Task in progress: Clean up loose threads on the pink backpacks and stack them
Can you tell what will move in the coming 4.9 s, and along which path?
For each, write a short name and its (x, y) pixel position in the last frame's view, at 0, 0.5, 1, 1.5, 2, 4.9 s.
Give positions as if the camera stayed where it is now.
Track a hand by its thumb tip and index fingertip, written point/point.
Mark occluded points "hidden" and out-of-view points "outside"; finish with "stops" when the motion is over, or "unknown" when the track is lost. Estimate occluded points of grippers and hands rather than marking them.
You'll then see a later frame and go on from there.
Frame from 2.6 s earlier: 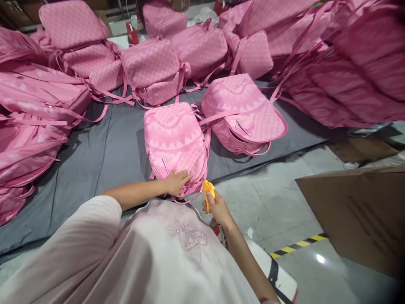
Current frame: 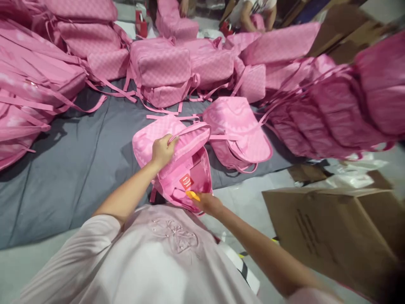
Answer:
yellow air blow gun with metal nozzle: (193, 196) (175, 179) (193, 174) (214, 180) (204, 186) hidden
pink patterned backpack: (174, 159) (182, 161) (182, 161) (179, 159) (177, 161) hidden
pink patterned backpack: (39, 69) (39, 69) (39, 69) (39, 69) (39, 69) (9, 69)
left hand: (177, 137)/(169, 148) (180, 142)/(168, 152) (189, 148)/(180, 151) (192, 148)/(182, 151) (185, 144)/(177, 147) (77, 98)/(82, 104)
right hand: (192, 203)/(195, 205) (183, 179)/(184, 176) (191, 178)/(195, 178) (212, 191)/(218, 193) (205, 194)/(209, 191) unknown

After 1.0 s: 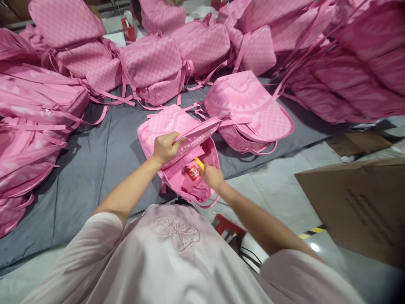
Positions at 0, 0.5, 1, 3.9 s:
yellow air blow gun with metal nozzle: (200, 165) (222, 167) (212, 176) hidden
pink patterned backpack: (43, 95) (43, 95) (43, 95) (0, 98)
left hand: (183, 137)/(177, 142) (186, 137)/(179, 142) (179, 134)/(174, 139) (83, 114)/(88, 118)
right hand: (199, 168)/(203, 168) (222, 179)/(228, 181) (215, 183)/(218, 180) unknown

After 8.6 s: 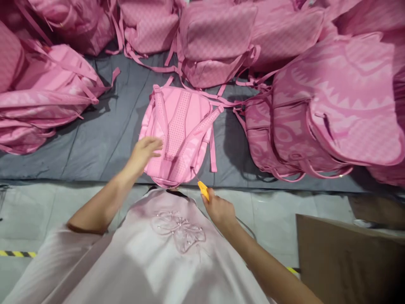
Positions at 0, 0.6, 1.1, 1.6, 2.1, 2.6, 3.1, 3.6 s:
yellow air blow gun with metal nozzle: (204, 191) (189, 177) (196, 173) (203, 178) (191, 192) (196, 194) (201, 196) (204, 201)
pink patterned backpack: (179, 135) (179, 132) (182, 128) (182, 127) (184, 126) (179, 128) (188, 122) (184, 127)
left hand: (147, 149)/(149, 147) (151, 148)/(151, 153) (148, 140)/(159, 147) (149, 139)/(156, 147) (160, 143)/(160, 149) unknown
right hand: (203, 194)/(208, 194) (188, 182)/(193, 179) (194, 178)/(199, 179) (202, 187)/(205, 189) (187, 195)/(191, 196) unknown

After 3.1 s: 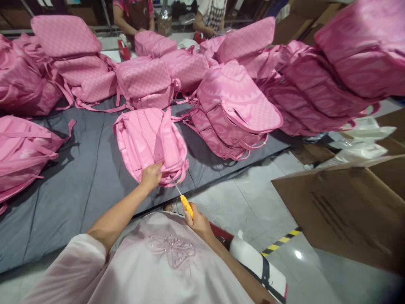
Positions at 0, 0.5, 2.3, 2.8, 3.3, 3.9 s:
yellow air blow gun with metal nozzle: (186, 205) (190, 209) (169, 193) (184, 152) (182, 177) (181, 165)
pink patterned backpack: (151, 146) (147, 152) (157, 157) (152, 155) (153, 155) (157, 148)
left hand: (159, 172)/(162, 163) (155, 202)/(153, 189) (155, 138)/(153, 143) (150, 134)/(147, 142) (157, 132)/(152, 142) (157, 126)/(149, 137)
right hand: (185, 210)/(185, 206) (190, 213)/(189, 212) (167, 191)/(171, 189) (182, 153)/(188, 154) (179, 181)/(183, 177) (178, 170)/(182, 167)

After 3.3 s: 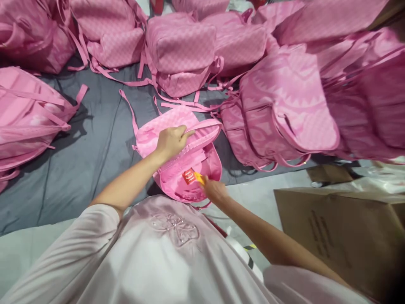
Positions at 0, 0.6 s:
yellow air blow gun with metal nozzle: (200, 178) (200, 164)
pink patterned backpack: (180, 154) (188, 147)
right hand: (197, 182)/(200, 178) (196, 169)/(200, 167)

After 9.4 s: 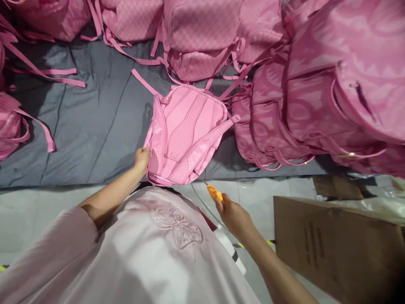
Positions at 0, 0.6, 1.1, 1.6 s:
yellow air blow gun with metal nozzle: (215, 193) (197, 191) (207, 182) (207, 185)
pink patterned backpack: (187, 135) (188, 136) (194, 131) (193, 129)
left hand: (150, 145)/(150, 147) (158, 143)/(167, 147) (162, 141)/(175, 148) (154, 136)/(172, 143)
right hand: (216, 199)/(219, 201) (195, 195)/(199, 196) (205, 188)/(209, 189) (204, 189)/(208, 191)

